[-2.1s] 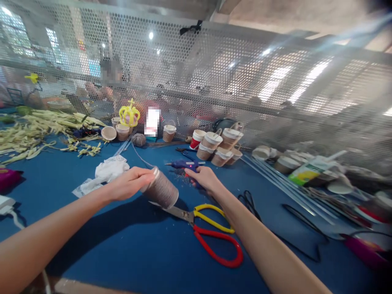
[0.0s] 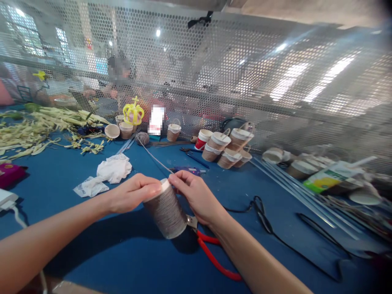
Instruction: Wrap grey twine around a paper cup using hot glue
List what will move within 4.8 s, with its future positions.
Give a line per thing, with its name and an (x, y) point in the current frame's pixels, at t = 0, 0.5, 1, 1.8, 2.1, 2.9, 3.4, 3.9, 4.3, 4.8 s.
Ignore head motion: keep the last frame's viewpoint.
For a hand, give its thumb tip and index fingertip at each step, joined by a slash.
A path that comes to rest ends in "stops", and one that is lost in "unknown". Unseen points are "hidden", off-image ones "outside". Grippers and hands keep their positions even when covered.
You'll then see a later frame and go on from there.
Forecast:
twine-wrapped paper cup: (165, 210) (166, 211) (169, 195) (161, 199) (161, 200) (168, 188) (174, 199) (171, 194) (169, 188) (167, 186)
blue hot glue gun: (191, 171) (191, 171) (191, 171) (191, 171) (191, 171) (191, 171) (191, 171) (191, 171) (191, 176) (209, 182)
grey twine strand: (157, 160) (153, 163) (147, 159) stops
left hand: (161, 186)/(148, 199) (160, 185)/(150, 198) (158, 180)/(151, 194) (156, 169)/(155, 179) (156, 170)/(152, 179) (164, 194)/(164, 191) (165, 199)/(165, 199) (164, 193)/(162, 196) (163, 189)/(161, 192) (161, 187)/(162, 187)
right hand: (167, 175)/(170, 184) (165, 178)/(168, 186) (174, 171)/(163, 185) (158, 218)/(158, 182) (157, 217)/(157, 184) (161, 201)/(168, 175) (167, 168)/(162, 177) (179, 152)/(177, 160) (191, 182)/(193, 178) (197, 192)/(196, 194)

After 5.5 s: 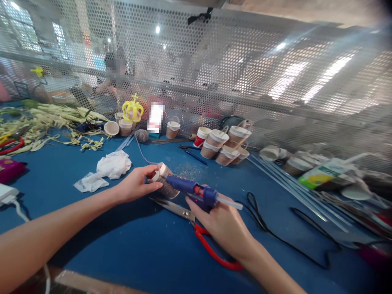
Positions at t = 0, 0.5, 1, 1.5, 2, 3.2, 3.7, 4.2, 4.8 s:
blue hot glue gun: (195, 190) (195, 192) (196, 190) (198, 191) (202, 188) (206, 178) (205, 181) (205, 179) (205, 177)
left hand: (163, 184)/(168, 176) (163, 185)/(168, 177) (162, 186)/(168, 178) (162, 187)/(168, 177) (160, 188)/(167, 175) (158, 191)/(166, 170) stops
right hand: (192, 196)/(191, 202) (192, 198)/(189, 199) (194, 196)/(188, 198) (196, 197)/(190, 198) (198, 192)/(194, 197) (198, 187)/(198, 197) (197, 188)/(194, 195) (199, 187)/(193, 193) (199, 185)/(193, 189)

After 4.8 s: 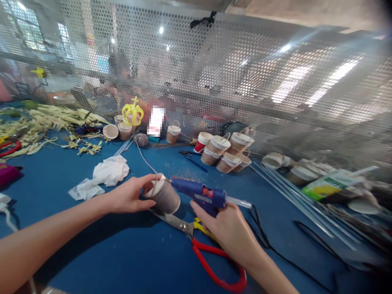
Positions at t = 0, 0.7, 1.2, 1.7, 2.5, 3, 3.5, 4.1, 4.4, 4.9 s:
blue hot glue gun: (202, 194) (199, 201) (188, 212) (200, 196) (190, 171) hidden hidden (188, 181) stops
grey twine strand: (145, 161) (145, 161) (145, 161) (145, 161) (145, 161) (145, 160) (156, 156) (158, 163) stops
left hand: (154, 203)/(163, 179) (155, 204)/(163, 180) (154, 203)/(162, 179) (155, 203)/(162, 180) (154, 201)/(162, 178) (156, 202)/(163, 181) (156, 200)/(163, 183) (155, 193)/(162, 182) (155, 194)/(163, 183) (157, 199)/(165, 190)
right hand: (197, 198)/(191, 201) (196, 205)/(190, 211) (186, 218)/(188, 225) (195, 200)/(191, 204) (190, 173)/(193, 183) (154, 159)/(156, 177) (167, 168)/(166, 172) (174, 166)/(174, 172) stops

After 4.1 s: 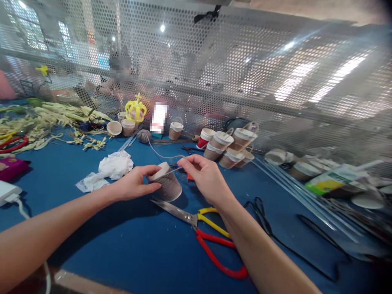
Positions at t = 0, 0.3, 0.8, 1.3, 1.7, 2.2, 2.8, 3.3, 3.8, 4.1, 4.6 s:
twine-wrapped paper cup: (166, 183) (168, 184) (172, 189) (174, 191) (174, 184) (171, 184) (169, 192) (167, 193) (164, 194) (164, 192) (168, 187)
grey twine strand: (163, 157) (165, 157) (164, 159) (164, 160) (155, 155) (155, 155) (153, 159) (153, 161) (152, 158) stops
left hand: (161, 185)/(167, 175) (161, 186)/(168, 176) (163, 191)/(171, 182) (164, 193)/(170, 186) (163, 186)/(168, 177) (165, 188)/(168, 182) (161, 191)/(159, 188) (163, 183)/(156, 188) (164, 173)/(155, 185) (161, 174)/(154, 184) (166, 175)/(163, 187)
right hand: (179, 159)/(179, 165) (182, 158)/(180, 164) (180, 160)/(179, 167) (176, 163)/(180, 170) (182, 159)/(173, 174) (164, 198)/(171, 171) (164, 206)/(170, 179) (164, 209)/(169, 180) (163, 209)/(166, 179) (163, 208)/(165, 178) (161, 202)/(171, 176)

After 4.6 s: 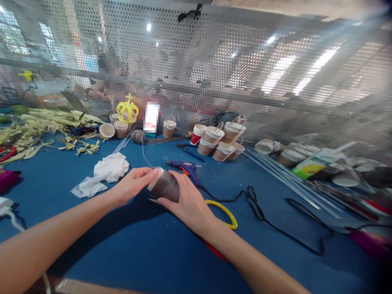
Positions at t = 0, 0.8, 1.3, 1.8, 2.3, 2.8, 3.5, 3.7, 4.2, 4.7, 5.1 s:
blue hot glue gun: (188, 168) (190, 159) (201, 178) (195, 185) (195, 187) (198, 184) (197, 185) (198, 185) (200, 184) (193, 191) (197, 186)
left hand: (161, 173)/(160, 185) (160, 186)/(158, 188) (161, 183)/(157, 188) (161, 184)/(165, 171) (160, 185)/(164, 169) stops
right hand: (159, 200)/(167, 173) (193, 170)/(194, 163) (190, 187)/(190, 190) (188, 193)/(187, 195) (191, 192)/(190, 195) (193, 190)/(193, 197) (194, 190)/(194, 197) (193, 190)/(195, 197) (193, 192)/(195, 197) (189, 198)/(192, 203) (192, 194)/(193, 199)

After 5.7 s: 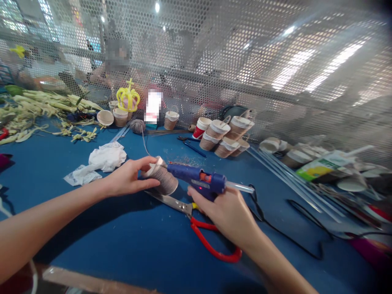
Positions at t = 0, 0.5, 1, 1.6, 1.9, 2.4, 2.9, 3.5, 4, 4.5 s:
right hand: (191, 187)/(195, 197) (192, 184)/(193, 192) (191, 186)/(193, 192) (193, 184)/(192, 191) (193, 184)/(192, 190) (194, 183)/(192, 188) (195, 182)/(192, 188) (193, 179)/(194, 187) (193, 181)/(194, 187) (192, 184)/(193, 191)

